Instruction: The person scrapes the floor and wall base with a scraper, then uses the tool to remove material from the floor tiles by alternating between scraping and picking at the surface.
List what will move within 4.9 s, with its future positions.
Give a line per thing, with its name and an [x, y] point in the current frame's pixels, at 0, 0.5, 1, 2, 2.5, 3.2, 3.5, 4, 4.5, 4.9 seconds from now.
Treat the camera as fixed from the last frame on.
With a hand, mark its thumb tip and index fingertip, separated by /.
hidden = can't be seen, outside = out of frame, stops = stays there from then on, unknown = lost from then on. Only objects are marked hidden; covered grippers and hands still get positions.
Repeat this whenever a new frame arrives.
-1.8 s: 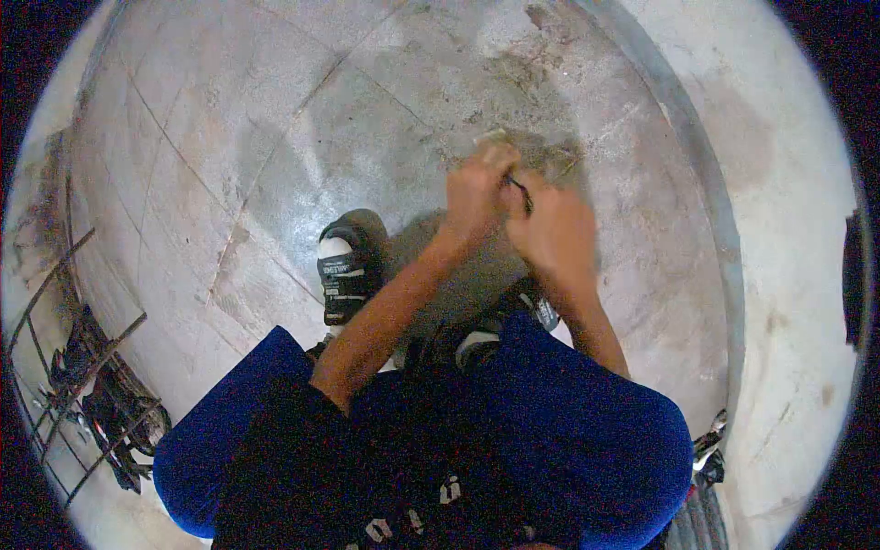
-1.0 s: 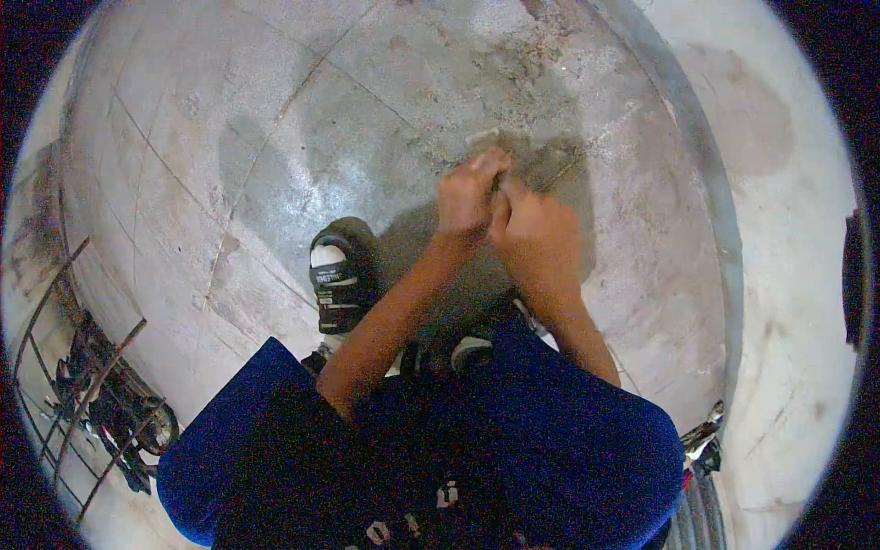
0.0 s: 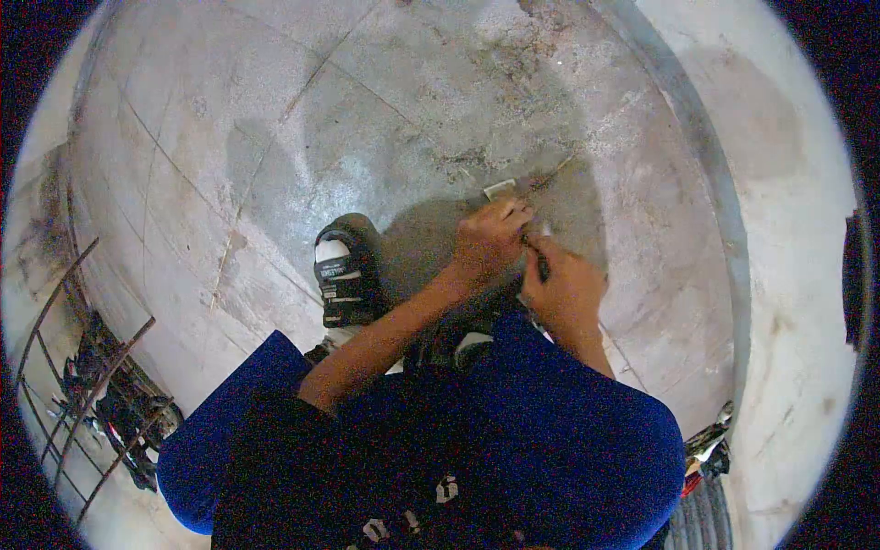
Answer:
metal scraper with dark handle: [524, 231] [500, 184] [512, 207] [495, 214] [488, 205] [503, 234] [493, 210] [488, 211] [474, 246] [444, 240]
left hand: [522, 228]/[526, 213] [500, 183]/[503, 160] [509, 204]/[511, 186] [486, 204]/[494, 190] [485, 200]/[493, 182] [492, 234]/[502, 210] [489, 205]/[494, 187] [280, 138]/[279, 131] [459, 239]/[462, 224] [442, 234]/[459, 218]
right hand: [532, 257]/[534, 236] [506, 209]/[510, 194] [533, 229]/[528, 211] [499, 227]/[508, 218] [498, 229]/[502, 218] [516, 250]/[516, 230] [502, 234]/[505, 215] [494, 249]/[500, 228] [473, 287]/[479, 260] [430, 274]/[446, 265]

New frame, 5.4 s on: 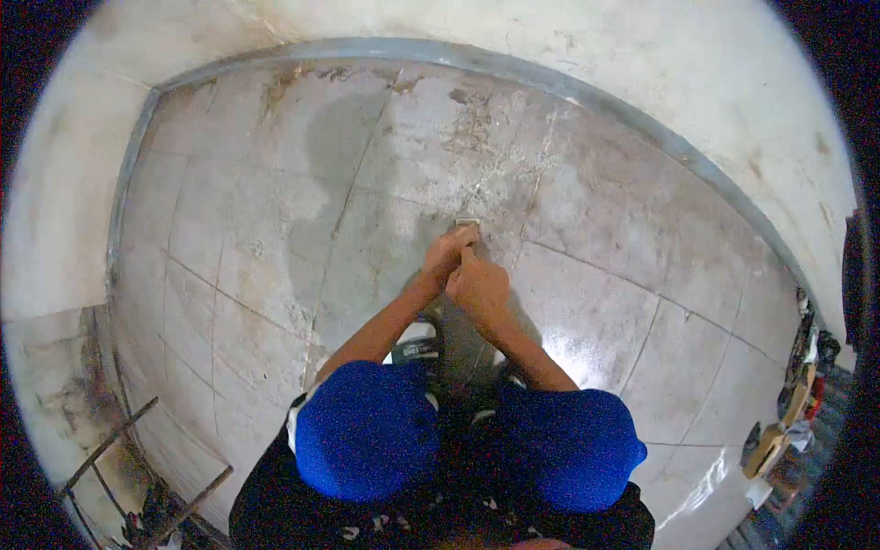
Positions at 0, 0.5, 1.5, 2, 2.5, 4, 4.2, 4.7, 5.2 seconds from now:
metal scraper with dark handle: [470, 245] [463, 243] [479, 252] [487, 236] [453, 250] [440, 245] [461, 224] [484, 221] [525, 248]
left hand: [470, 243]/[474, 230] [466, 244]/[468, 235] [482, 249]/[485, 234] [490, 240]/[491, 230] [451, 239]/[455, 224] [444, 246]/[447, 231] [463, 220]/[467, 208] [487, 221]/[492, 208] [527, 240]/[530, 231]
right hand: [459, 272]/[467, 260] [453, 251]/[463, 248] [475, 278]/[481, 264] [481, 262]/[487, 252] [454, 263]/[460, 252] [435, 269]/[442, 260] [459, 231]/[465, 222] [484, 242]/[487, 230] [525, 258]/[529, 248]

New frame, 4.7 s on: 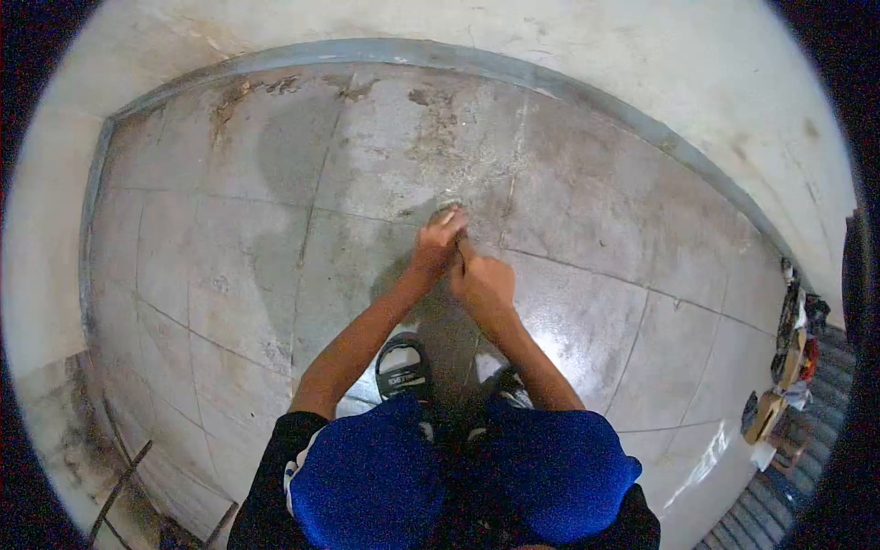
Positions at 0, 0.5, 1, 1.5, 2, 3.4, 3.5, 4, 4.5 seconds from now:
metal scraper with dark handle: [459, 236] [506, 262] [507, 233] [465, 240] [520, 252] [508, 253] [512, 246] [507, 252] [538, 279]
left hand: [462, 235]/[466, 220] [506, 250]/[509, 240] [507, 231]/[512, 217] [453, 240]/[456, 224] [512, 256]/[514, 237] [507, 247]/[502, 240] [508, 241]/[505, 233] [509, 250]/[508, 232] [522, 280]/[537, 262]
right hand: [462, 261]/[464, 247] [509, 275]/[511, 264] [511, 247]/[515, 241] [482, 263]/[473, 244] [535, 271]/[525, 253] [513, 264]/[515, 256] [515, 253]/[517, 250] [516, 260]/[517, 253] [552, 293]/[554, 283]

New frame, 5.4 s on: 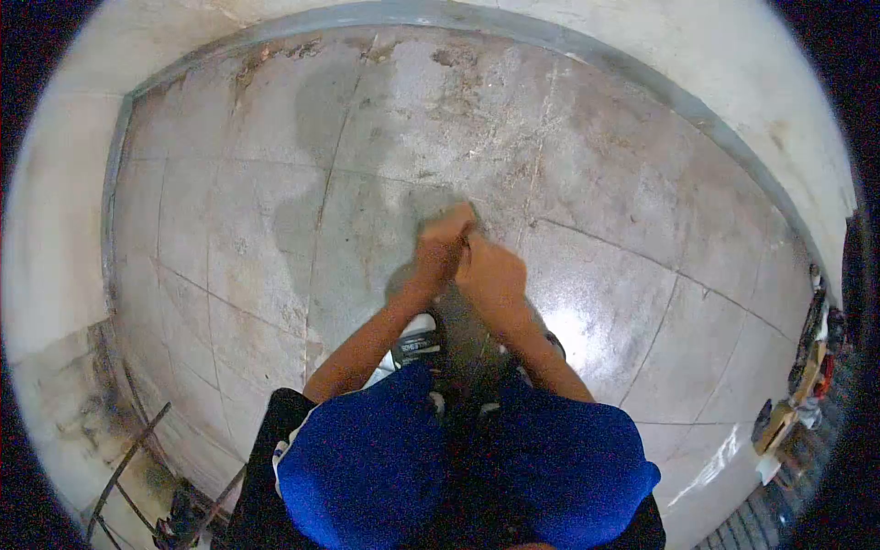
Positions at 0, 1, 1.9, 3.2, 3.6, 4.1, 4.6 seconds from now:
metal scraper with dark handle: [467, 234] [544, 257] [503, 226] [505, 245] [469, 228] [444, 192] [480, 229]
left hand: [466, 237]/[471, 221] [538, 251]/[539, 244] [502, 232]/[507, 218] [500, 242]/[508, 225] [470, 221]/[470, 209] [449, 207]/[448, 193] [480, 220]/[481, 209]
right hand: [467, 260]/[475, 256] [544, 266]/[546, 266] [500, 245]/[504, 246] [504, 251]/[506, 250] [465, 245]/[474, 242] [442, 214]/[449, 210] [478, 232]/[481, 229]

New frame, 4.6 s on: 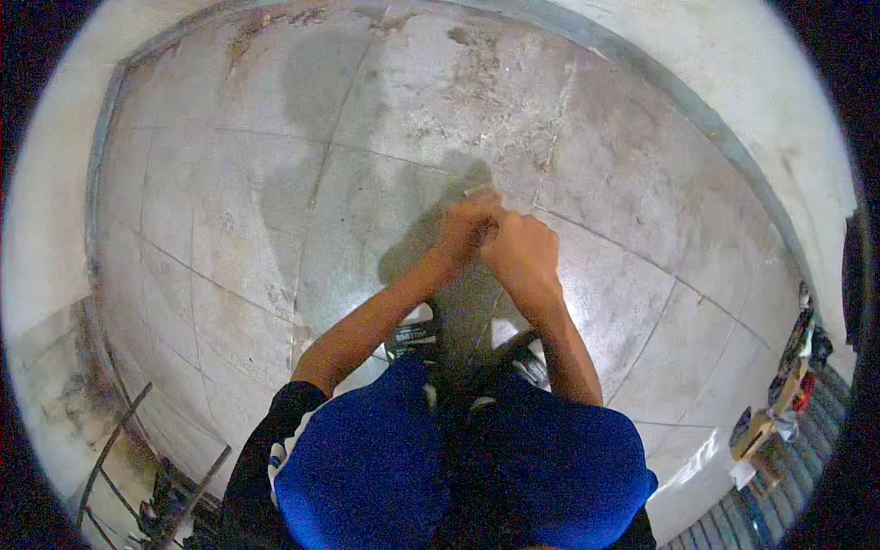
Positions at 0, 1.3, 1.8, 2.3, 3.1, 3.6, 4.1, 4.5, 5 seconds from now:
metal scraper with dark handle: [491, 220] [565, 224] [557, 189] [583, 211] [585, 237] [576, 268] [573, 252] [567, 242] [607, 253]
left hand: [489, 209]/[491, 198] [560, 218]/[572, 218] [558, 192]/[563, 183] [578, 214]/[579, 206] [580, 230]/[583, 225] [575, 267]/[590, 244] [555, 240]/[565, 225] [550, 234]/[565, 217] [548, 226]/[582, 192]
right hand: [491, 223]/[493, 220] [568, 221]/[570, 223] [564, 199]/[567, 199] [585, 210]/[587, 207] [589, 244]/[590, 236] [587, 283]/[584, 277] [581, 265]/[585, 256] [574, 263]/[575, 254] [614, 274]/[616, 267]

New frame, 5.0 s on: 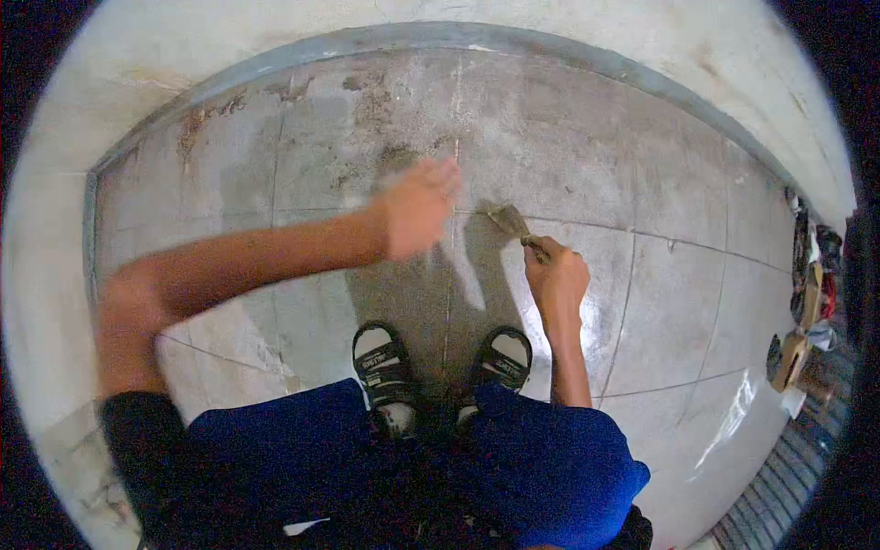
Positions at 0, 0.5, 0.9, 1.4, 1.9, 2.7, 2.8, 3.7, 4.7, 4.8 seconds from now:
metal scraper with dark handle: [520, 230] [509, 230] [476, 154] [526, 260] [512, 228] [512, 217] [527, 219] [566, 232] [589, 244] [586, 237]
left hand: [436, 224]/[458, 181] [499, 229]/[502, 207] [466, 165]/[466, 159] [512, 263]/[517, 234] [508, 223]/[508, 214] [508, 210]/[510, 204] [519, 221]/[522, 212] [561, 222]/[563, 217] [575, 241]/[585, 217] [575, 234]/[583, 216]
right hand: [533, 247]/[535, 240] [513, 238]/[516, 232] [479, 155]/[484, 156] [530, 279]/[530, 267] [518, 243]/[519, 237] [521, 236]/[521, 230] [532, 232]/[534, 223] [568, 242]/[573, 233] [598, 262]/[597, 254] [591, 249]/[591, 243]

